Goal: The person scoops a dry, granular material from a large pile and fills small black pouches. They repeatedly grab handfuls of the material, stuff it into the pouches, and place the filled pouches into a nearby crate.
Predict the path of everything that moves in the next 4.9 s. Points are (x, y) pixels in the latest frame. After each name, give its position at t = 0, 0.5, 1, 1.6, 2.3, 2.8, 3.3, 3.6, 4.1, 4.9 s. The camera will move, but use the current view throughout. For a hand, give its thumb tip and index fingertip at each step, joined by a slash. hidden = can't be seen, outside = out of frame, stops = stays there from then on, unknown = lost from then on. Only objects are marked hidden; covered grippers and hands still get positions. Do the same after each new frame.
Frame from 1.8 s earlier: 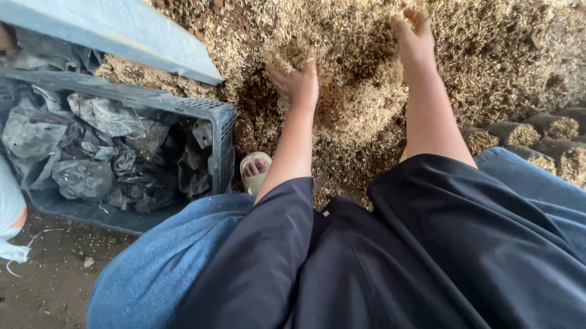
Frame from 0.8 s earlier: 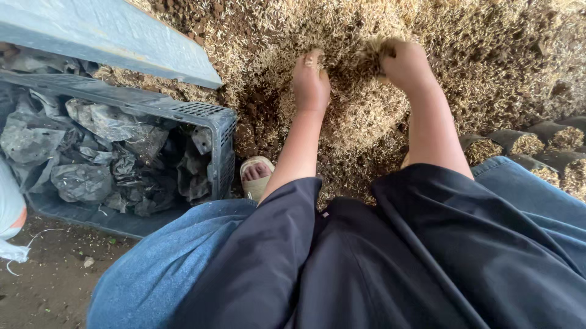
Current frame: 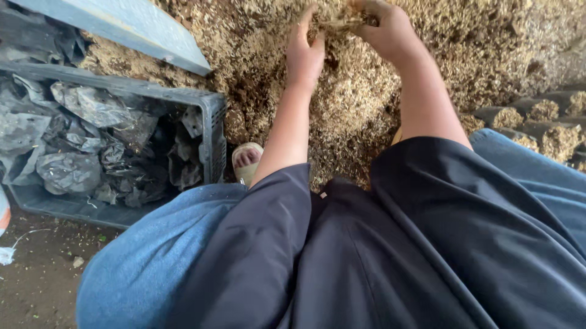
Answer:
rice husk and soil mix: (339, 23) (344, 81) (342, 44) (336, 89) (334, 101) (328, 68) (324, 62) (329, 40) (333, 22) (345, 22)
left hand: (323, 29)/outside (325, 79)/(294, 89) (326, 47)/(298, 20) (315, 84)/(307, 83) (326, 145)/(327, 146) (293, 87)/(270, 73) (276, 79)/(274, 79) (322, 29)/(334, 36) (322, 10)/(334, 12) (343, 9)/(342, 5)
right hand: (352, 30)/(356, 6) (362, 93)/(370, 95) (359, 38)/(369, 34) (363, 133)/(368, 125) (338, 148)/(345, 146) (358, 67)/(387, 45) (362, 61)/(397, 35) (336, 45)/(330, 21) (332, 30)/(329, 30) (351, 4)/(340, 2)

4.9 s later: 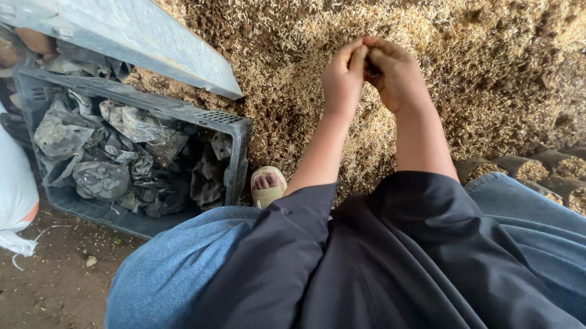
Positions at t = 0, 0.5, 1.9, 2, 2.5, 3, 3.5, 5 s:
rice husk and soil mix: (368, 62) (368, 59) (356, 62) (355, 63) (354, 62) (375, 45) (358, 89) (373, 55)
left hand: (367, 51)/(366, 46) (363, 53)/(368, 57) (316, 61)/(292, 78) (319, 60)/(294, 78) (327, 52)/(307, 71) (339, 40)/(338, 28) (294, 80)/(262, 88) (345, 40)/(313, 33)
right hand: (376, 47)/(366, 45) (377, 38)/(367, 45) (414, 16)/(410, 29) (414, 16)/(409, 28) (410, 27)/(402, 26) (424, 9)/(424, 13) (428, 56)/(440, 66) (411, 14)/(405, 18)

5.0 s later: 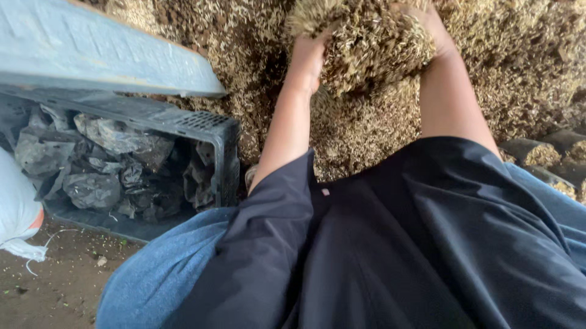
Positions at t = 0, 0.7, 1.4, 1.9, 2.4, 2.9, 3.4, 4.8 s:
rice husk and soil mix: (366, 41) (368, 36) (350, 87) (346, 103) (350, 71) (360, 48) (340, 87) (351, 76)
left hand: (334, 28)/(300, 23) (345, 26)/(335, 12) (321, 97)/(318, 78) (322, 94)/(305, 80) (330, 54)/(331, 45) (338, 22)/(336, 23) (334, 81)/(335, 80) (308, 83)/(283, 79)

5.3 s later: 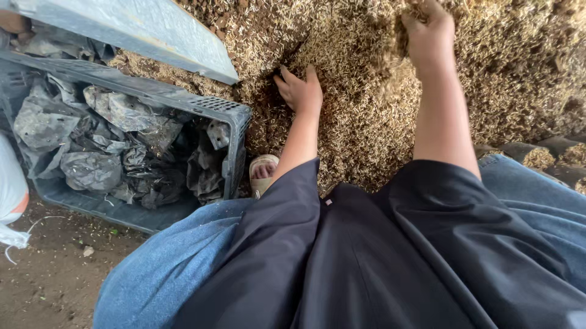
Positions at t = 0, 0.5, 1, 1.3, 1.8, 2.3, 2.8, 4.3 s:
rice husk and soil mix: (357, 59) (354, 55) (365, 54) (363, 51) (354, 57) (352, 42) (379, 36) (351, 61)
left hand: (310, 63)/(280, 67) (307, 50)/(277, 65) (319, 44)/(284, 66) (324, 47)/(286, 66) (322, 58)/(291, 70) (336, 44)/(325, 67) (352, 37)/(348, 35) (326, 53)/(292, 68)
right hand: (405, 12)/outside (374, 39)/(366, 23) outside/(435, 5) outside/(411, 10) (390, 4)/(393, 16) (381, 7)/(390, 4) outside (366, 6)/(375, 13)

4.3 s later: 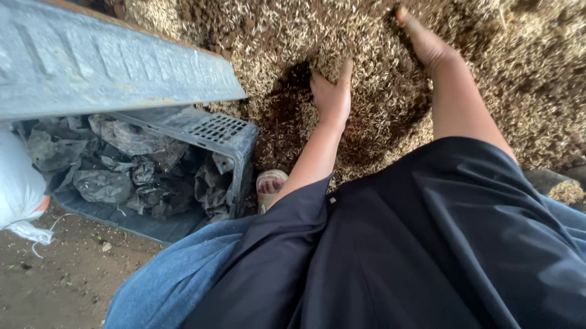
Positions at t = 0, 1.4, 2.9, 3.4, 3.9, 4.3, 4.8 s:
rice husk and soil mix: (375, 69) (410, 67) (389, 81) (374, 116) (379, 99) (389, 75) (374, 41)
left hand: (348, 60)/(310, 71) (386, 81)/(385, 51) (362, 57)/(342, 35) (336, 122)/(302, 128) (367, 97)/(342, 89) (334, 61)/(303, 60) (322, 57)/(302, 60)
right hand: (399, 12)/(405, 12) (421, 89)/(423, 60) (467, 45)/(451, 46) (419, 115)/(439, 121) (407, 90)/(418, 103) outside (367, 7)/outside

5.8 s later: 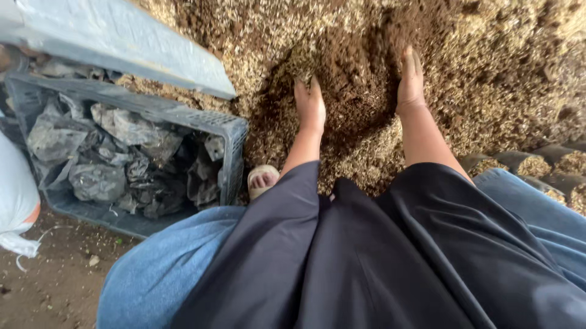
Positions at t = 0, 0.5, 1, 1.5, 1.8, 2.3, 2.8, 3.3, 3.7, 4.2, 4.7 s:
rice husk and soil mix: (355, 78) (335, 75) (350, 76) (358, 68) (357, 66) (356, 67) (354, 64) (346, 94) (341, 83) (348, 62) (360, 50)
left hand: (315, 76)/(298, 77) (333, 77)/(324, 75) (318, 80)/(285, 77) (330, 74)/(297, 65) (352, 71)/(347, 60) (360, 72)/(355, 61) (330, 41)/(334, 55) (303, 87)/(272, 96) (315, 83)/(294, 90) (329, 72)/(326, 69) (369, 46)/(367, 48)
right hand: (409, 44)/(413, 44) (352, 81)/(343, 57) (384, 56)/(383, 34) (373, 37)/(362, 42) (361, 46)/(354, 47) (361, 52)/(355, 45) (367, 40)/(358, 29) (393, 56)/(412, 59) (374, 55)/(397, 62) (378, 58)/(397, 39) (373, 51)/(368, 42)

